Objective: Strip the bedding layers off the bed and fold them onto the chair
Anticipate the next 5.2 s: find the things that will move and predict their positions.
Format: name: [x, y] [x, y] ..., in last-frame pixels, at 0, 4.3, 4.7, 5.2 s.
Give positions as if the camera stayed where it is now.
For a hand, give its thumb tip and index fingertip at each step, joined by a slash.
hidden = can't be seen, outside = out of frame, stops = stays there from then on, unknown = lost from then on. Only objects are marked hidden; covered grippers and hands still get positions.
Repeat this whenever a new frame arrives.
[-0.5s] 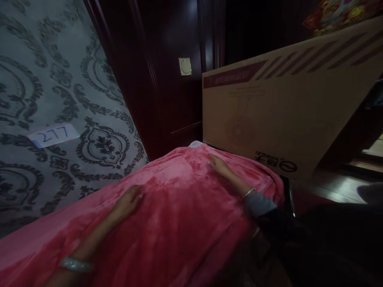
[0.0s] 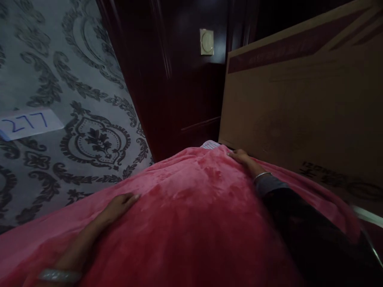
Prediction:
pink-red plush blanket: [150, 227] outside outside outside

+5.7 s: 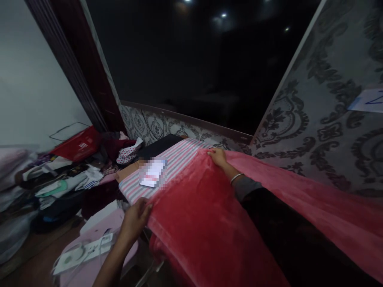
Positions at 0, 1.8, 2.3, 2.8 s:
pink-red plush blanket: [263, 219] outside outside outside
left hand: [152, 203]/[151, 206] [157, 190]/[152, 189] unknown

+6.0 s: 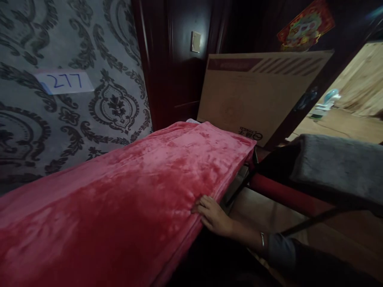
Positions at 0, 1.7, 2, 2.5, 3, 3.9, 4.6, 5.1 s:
pink-red plush blanket: [141, 195] [181, 191] [187, 184] [186, 182] [185, 180] [187, 179] [183, 183] [180, 181]
right hand: [201, 216]/[191, 214] [164, 192]/[156, 191] [159, 195]/[152, 194] [125, 194]/[123, 172] [124, 180]/[124, 169] [135, 174]/[131, 162] [124, 192]/[127, 177] [122, 186]/[126, 171]

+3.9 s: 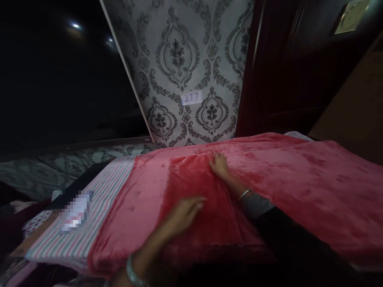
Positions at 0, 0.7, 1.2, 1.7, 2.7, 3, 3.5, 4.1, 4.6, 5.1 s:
pink-red plush blanket: [257, 191] [252, 194] [248, 190] [252, 189] [243, 181] [247, 179] [248, 176] [251, 177] [252, 177] [253, 182]
left hand: [200, 202]/[208, 197] [172, 160]/[172, 163] [189, 173]/[185, 164] [188, 179]/[186, 167] [225, 180]/[222, 168] [222, 180]/[222, 170] [221, 181]/[219, 171] [222, 182]/[220, 170] [222, 180]/[220, 171] [265, 151]/[256, 151]
right hand: [210, 163]/[210, 152] [199, 171]/[204, 162] [199, 166]/[204, 158] [197, 176]/[201, 163] [362, 206]/[365, 193] outside outside unknown

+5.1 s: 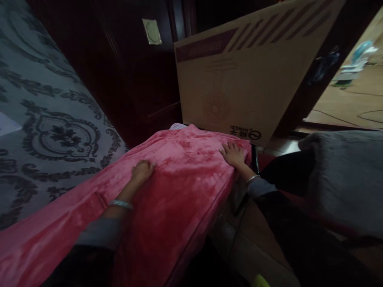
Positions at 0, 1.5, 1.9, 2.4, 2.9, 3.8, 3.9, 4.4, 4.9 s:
pink-red plush blanket: [159, 199] [175, 182] [180, 180] [169, 189] [157, 193] [153, 210] [152, 213] [153, 215] [149, 224]
left hand: [153, 164]/[149, 166] [196, 144]/[197, 138] [188, 136]/[185, 131] [206, 175]/[209, 163] [183, 200]/[188, 183] [163, 225]/[168, 210] [151, 206]/[157, 199] [139, 186]/[136, 183] [143, 191]/[132, 176]

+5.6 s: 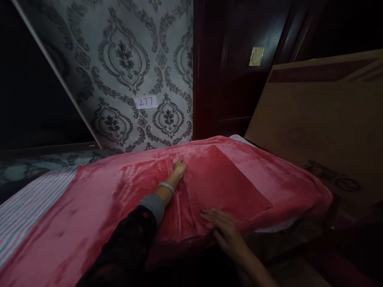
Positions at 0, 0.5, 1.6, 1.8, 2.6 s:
left hand: [188, 163]/[186, 156] [184, 156]/[181, 154] [202, 166]/[197, 157] [202, 167]/[196, 158] [199, 163]/[192, 154]
right hand: [214, 226]/[200, 216] [206, 233]/[192, 220] [194, 226]/[190, 204] [202, 208]/[195, 194] [207, 156]/[207, 149]

